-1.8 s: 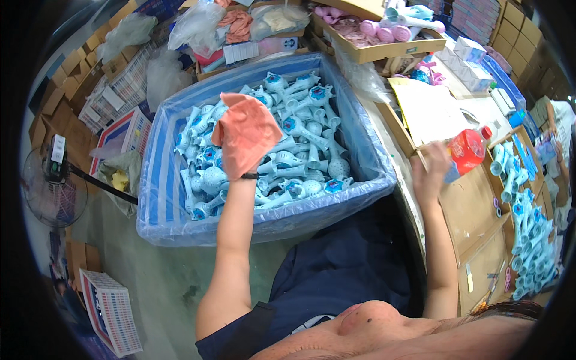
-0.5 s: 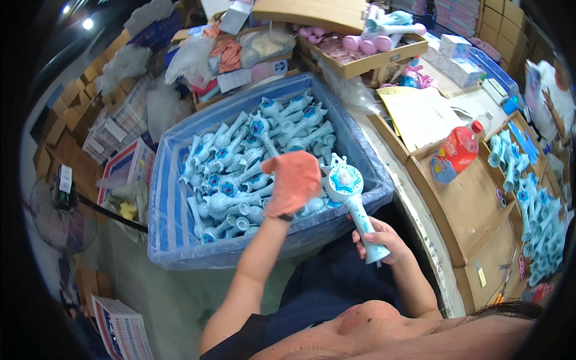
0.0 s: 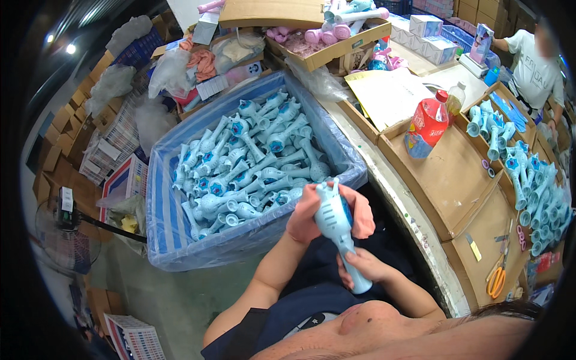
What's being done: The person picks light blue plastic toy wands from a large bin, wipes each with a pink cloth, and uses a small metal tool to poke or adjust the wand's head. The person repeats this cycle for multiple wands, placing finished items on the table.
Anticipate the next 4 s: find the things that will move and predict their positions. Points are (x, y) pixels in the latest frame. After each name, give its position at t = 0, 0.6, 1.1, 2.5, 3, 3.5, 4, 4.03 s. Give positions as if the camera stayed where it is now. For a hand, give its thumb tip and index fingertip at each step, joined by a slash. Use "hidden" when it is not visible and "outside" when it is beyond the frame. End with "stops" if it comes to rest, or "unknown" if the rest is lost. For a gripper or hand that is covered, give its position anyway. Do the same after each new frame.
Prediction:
light blue toy wand: (340, 230) (350, 208) (350, 226) (363, 245) (369, 260) (360, 245) (356, 218) (355, 216)
pink cloth: (358, 214) (326, 225) (319, 224) (335, 218) (338, 242) (333, 234) (343, 238) (340, 239)
left hand: (315, 194)/(340, 196) (332, 190)/(359, 192) (314, 189)/(350, 194) (361, 209)/(373, 215) (350, 243)/(353, 229) (362, 228)/(363, 220) (330, 215)/(374, 230) (338, 219)/(370, 226)
right hand: (343, 255)/(341, 262) (346, 239)/(356, 228) (349, 255)/(359, 244) (371, 272)/(378, 262) (361, 256)/(370, 240) (366, 265)/(373, 253) (353, 268)/(343, 272) (354, 266)/(344, 272)

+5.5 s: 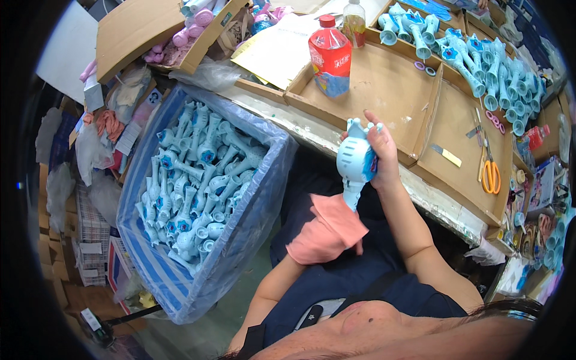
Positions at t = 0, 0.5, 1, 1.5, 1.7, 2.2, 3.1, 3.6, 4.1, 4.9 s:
light blue toy wand: (355, 173) (346, 172) (355, 172) (365, 163) (367, 160) (374, 162) (376, 163) (380, 166) (383, 170) (375, 172)
pink cloth: (328, 230) (326, 231) (332, 221) (347, 212) (349, 210) (357, 212) (359, 213) (360, 215) (360, 214) (357, 218)
small metal screwdriver: (479, 132) (479, 132) (479, 132) (480, 135) (480, 131) (414, 207) (414, 219) (411, 221) (405, 222) (406, 222)
left hand: (354, 234)/(352, 219) (352, 210)/(353, 216) (356, 213)/(352, 204) (368, 190)/(370, 199) (357, 175)/(379, 205) (374, 187)/(385, 191) (379, 189)/(388, 188) (385, 202)/(385, 198) (387, 194)/(387, 206) (383, 198)/(377, 200)
right hand: (375, 129)/(361, 114) (353, 150)/(348, 134) (374, 146)/(352, 136) (481, 137)/(483, 137) (479, 136)/(483, 138) (429, 214)/(430, 204) (420, 232)/(426, 220) (422, 235)/(423, 225) (414, 222)/(411, 234) (413, 232)/(420, 226)

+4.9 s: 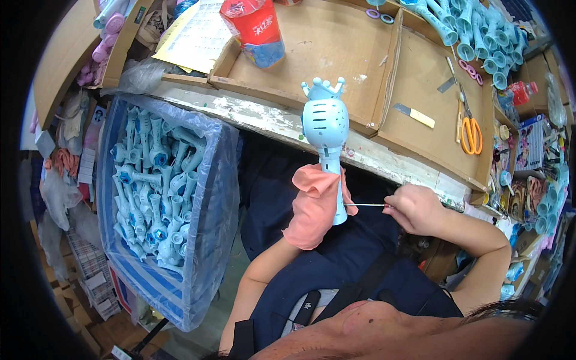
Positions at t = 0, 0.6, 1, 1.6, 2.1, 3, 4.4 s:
light blue toy wand: (328, 148) (328, 148) (327, 148) (327, 150) (324, 152) (331, 152) (366, 146)
pink cloth: (316, 205) (315, 205) (313, 204) (315, 204) (314, 206) (314, 200) (298, 195)
small metal screwdriver: (373, 205) (372, 205) (367, 204) (367, 204) (369, 206) hidden (435, 114)
left hand: (342, 178)/(336, 181) (343, 179)/(340, 185) (345, 177)/(338, 180) (341, 177)/(339, 181) (338, 178)/(337, 184) (339, 191)/(339, 195) (296, 166)/(324, 165)
right hand: (385, 210)/(392, 202) (381, 211)/(389, 203) (376, 197)/(380, 208) (377, 204)/(382, 206) (376, 215)/(385, 204) (420, 131)/(424, 124) (336, 161)/(339, 148)

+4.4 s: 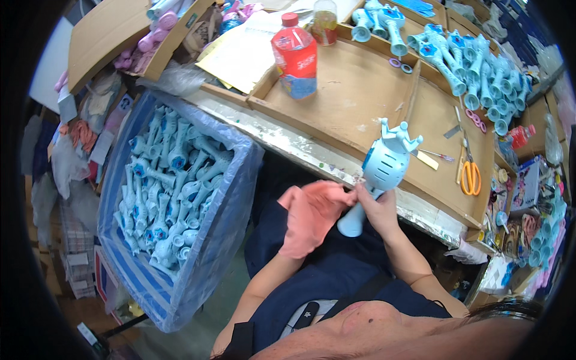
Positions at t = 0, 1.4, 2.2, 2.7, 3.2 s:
light blue toy wand: (376, 180) (320, 216) (310, 208) (423, 37) hidden
pink cloth: (312, 214) (277, 210) (276, 214) (263, 217) (178, 224)
left hand: (315, 188)/(339, 191) (280, 175)/(316, 177) (261, 174)/(305, 171) (244, 186)/(280, 193) (149, 203)/(174, 195)
right hand: (349, 190)/(352, 179) (325, 220)/(334, 210) (330, 256)/(334, 236) (415, 40)/(414, 44) (370, 69)/(367, 64)

